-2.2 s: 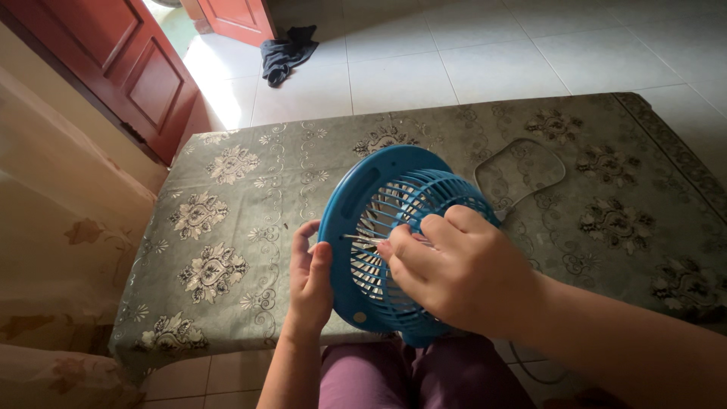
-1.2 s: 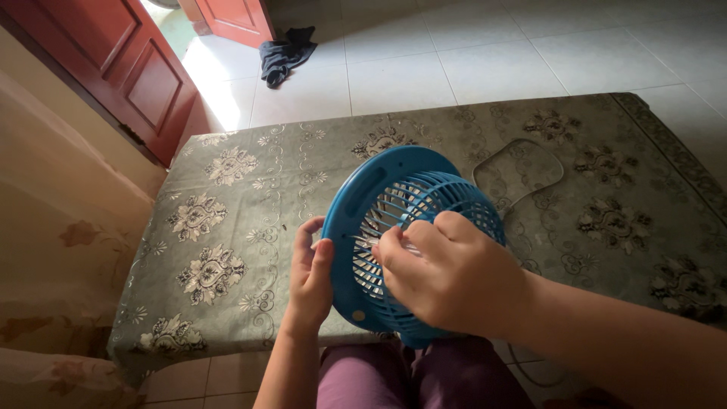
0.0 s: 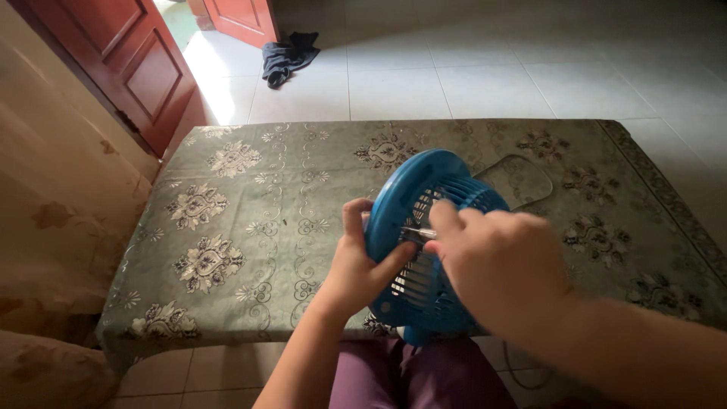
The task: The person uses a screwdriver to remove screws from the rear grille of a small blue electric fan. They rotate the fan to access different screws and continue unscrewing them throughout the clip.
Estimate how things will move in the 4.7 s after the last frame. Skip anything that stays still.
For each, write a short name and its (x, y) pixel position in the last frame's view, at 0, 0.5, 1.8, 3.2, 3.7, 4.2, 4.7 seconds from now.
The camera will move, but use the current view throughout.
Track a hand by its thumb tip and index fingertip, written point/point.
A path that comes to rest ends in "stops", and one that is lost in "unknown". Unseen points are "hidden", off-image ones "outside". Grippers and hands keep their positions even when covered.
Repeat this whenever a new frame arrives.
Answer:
right hand: (434, 247)/(453, 234) (458, 250)/(445, 222) (446, 265)/(433, 238) (456, 240)/(446, 224) (431, 239)/(448, 227) (427, 242)/(439, 236) (445, 252)/(439, 238)

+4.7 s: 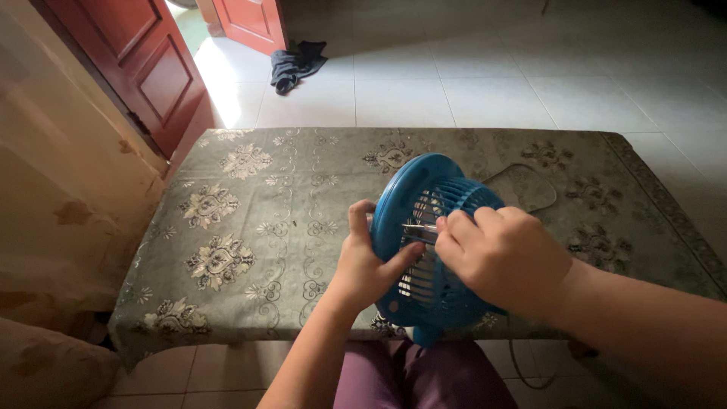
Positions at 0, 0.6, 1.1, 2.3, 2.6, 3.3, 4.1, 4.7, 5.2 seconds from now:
clear-handled screwdriver: (431, 228) (425, 227) (422, 229) (428, 224) (430, 225) (431, 229) (426, 225) (418, 220) (418, 222)
right hand: (453, 248)/(448, 235) (456, 249)/(447, 230) (428, 232)/(438, 232) (459, 239)/(445, 220) (466, 245)/(430, 219) (452, 235)/(435, 204) (432, 236)/(439, 223) (446, 240)/(434, 218) (431, 238)/(444, 235)

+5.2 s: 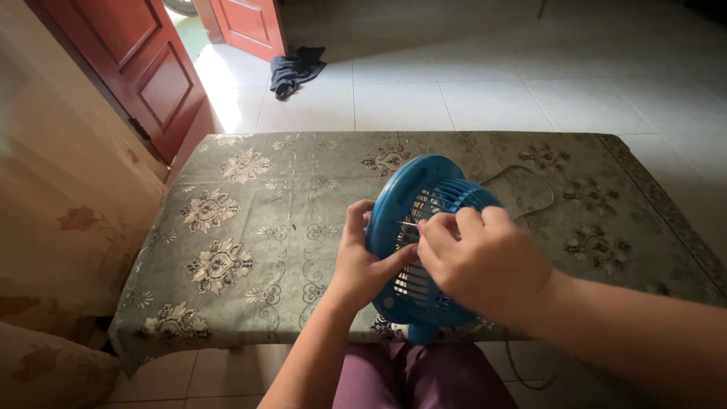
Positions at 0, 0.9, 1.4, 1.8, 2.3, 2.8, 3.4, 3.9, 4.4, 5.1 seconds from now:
small blue electric fan: (433, 247) (433, 246) (406, 238) (406, 236) (405, 238) (410, 238) (416, 241) (427, 241) (430, 238) (436, 239)
clear-handled screwdriver: (415, 225) (445, 225) (489, 206) (461, 220) (453, 236) (456, 240) (425, 206) (422, 201) (422, 205) (425, 209)
left hand: (419, 249)/(379, 205) (410, 240)/(382, 202) (341, 232)/(331, 210) (333, 230)/(331, 213) (330, 237)/(327, 217) (334, 238)/(331, 219) (352, 223)/(349, 207) (365, 216)/(365, 200) (367, 216)/(365, 200) (394, 226)/(377, 195)
right hand: (428, 240)/(440, 237) (446, 234)/(465, 223) (479, 225)/(490, 205) (457, 239)/(466, 212) (456, 257)/(462, 227) (459, 261)/(465, 233) (449, 213)/(448, 195) (436, 214)/(440, 205) (443, 225)/(440, 215) (447, 227)/(442, 211)

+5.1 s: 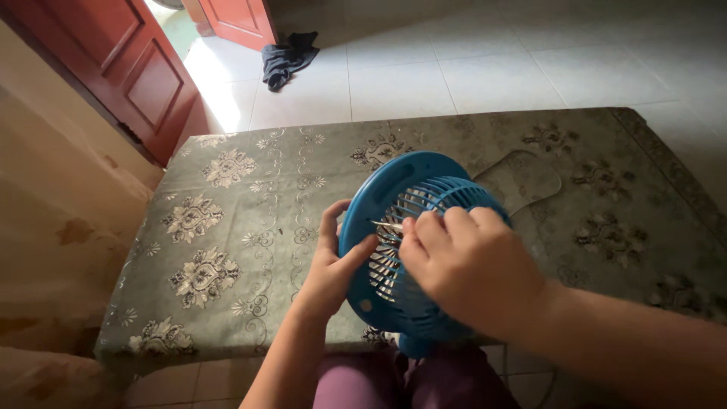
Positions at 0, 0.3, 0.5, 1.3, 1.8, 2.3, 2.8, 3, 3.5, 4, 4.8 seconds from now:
small blue electric fan: (420, 249) (425, 253) (427, 256) (425, 263) (422, 263) (427, 265) (426, 268) (425, 266) (425, 267) (421, 266) (423, 249)
clear-handled screwdriver: (396, 226) (395, 237) (396, 240) (400, 233) (404, 242) (395, 243) (430, 239) (407, 237) (405, 234) (419, 243) (509, 171)
left hand: (372, 239)/(354, 202) (378, 242)/(361, 200) (384, 248)/(362, 198) (388, 255)/(366, 204) (381, 253)/(362, 206) (391, 254)/(370, 203) (388, 252)/(367, 204) (387, 253)/(368, 204) (386, 253)/(362, 204) (375, 254)/(349, 208) (337, 220)/(347, 206)
right hand: (422, 246)/(416, 227) (424, 261)/(415, 239) (416, 265)/(405, 241) (412, 245)/(412, 238) (439, 263)/(422, 239) (428, 271)/(425, 261) (428, 251)/(435, 222) (443, 252)/(424, 232) (419, 240)/(422, 237) (434, 281)/(442, 242) (486, 178)/(488, 190)

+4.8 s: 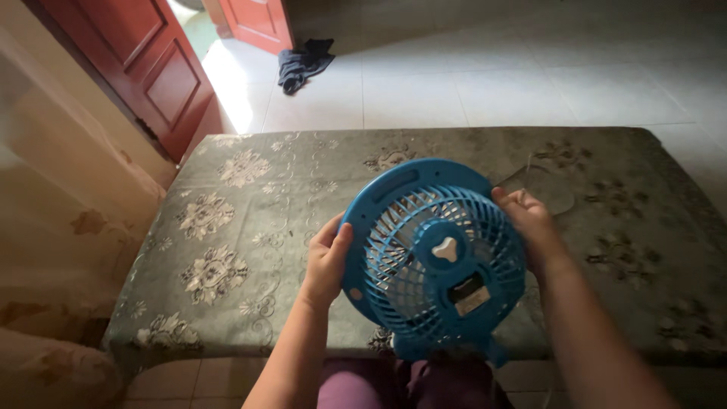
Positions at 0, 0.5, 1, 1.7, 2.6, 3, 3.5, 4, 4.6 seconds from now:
small blue electric fan: (433, 259) (443, 265) (442, 272) (433, 271) (432, 276) (431, 279) (427, 274) (413, 276) (421, 269)
clear-handled screwdriver: (525, 185) (526, 203) (527, 205) (534, 222) (425, 162) (470, 133) (531, 153) (476, 167) (456, 177)
left hand: (348, 226)/(358, 211) (319, 227)/(335, 213) (290, 232)/(295, 226) (369, 189)/(353, 170) (388, 183)/(368, 171) (373, 191)/(368, 169) (370, 226)/(371, 218) (341, 250)/(349, 236) (352, 254)/(360, 242)
right hand: (501, 191)/(501, 203) (505, 209)/(502, 215) (502, 214)/(507, 219) (504, 221)/(508, 232) (398, 193)/(425, 183) (427, 158)/(448, 158) (486, 172)/(509, 169) (441, 180)/(459, 182) (426, 192)/(449, 190)

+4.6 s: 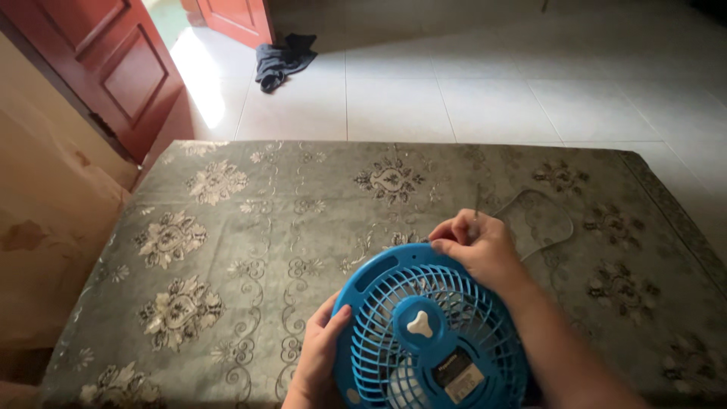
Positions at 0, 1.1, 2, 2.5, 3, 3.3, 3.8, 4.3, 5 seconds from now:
small blue electric fan: (429, 332) (432, 325) (434, 318) (432, 322) (442, 325) (449, 337) (464, 365) (440, 358) (444, 377)
clear-handled screwdriver: (474, 227) (390, 238) (383, 229) (413, 220) (468, 185) (495, 192) (502, 215) (529, 258) (492, 342)
left hand: (347, 308)/(355, 289) (346, 303)/(355, 279) (348, 303)/(357, 278) (345, 304)/(354, 277) (348, 291)/(352, 253) (368, 311)/(355, 262) (437, 296)/(428, 251) (364, 313)/(358, 266) (375, 353)/(365, 282)
right hand: (438, 242)/(467, 242) (412, 243)/(417, 233) (415, 242)/(412, 236) (413, 244)/(420, 224) (440, 225)/(465, 211) (452, 228)/(487, 214) (456, 254)/(494, 234) (526, 279)/(529, 259) (509, 363)/(509, 333)

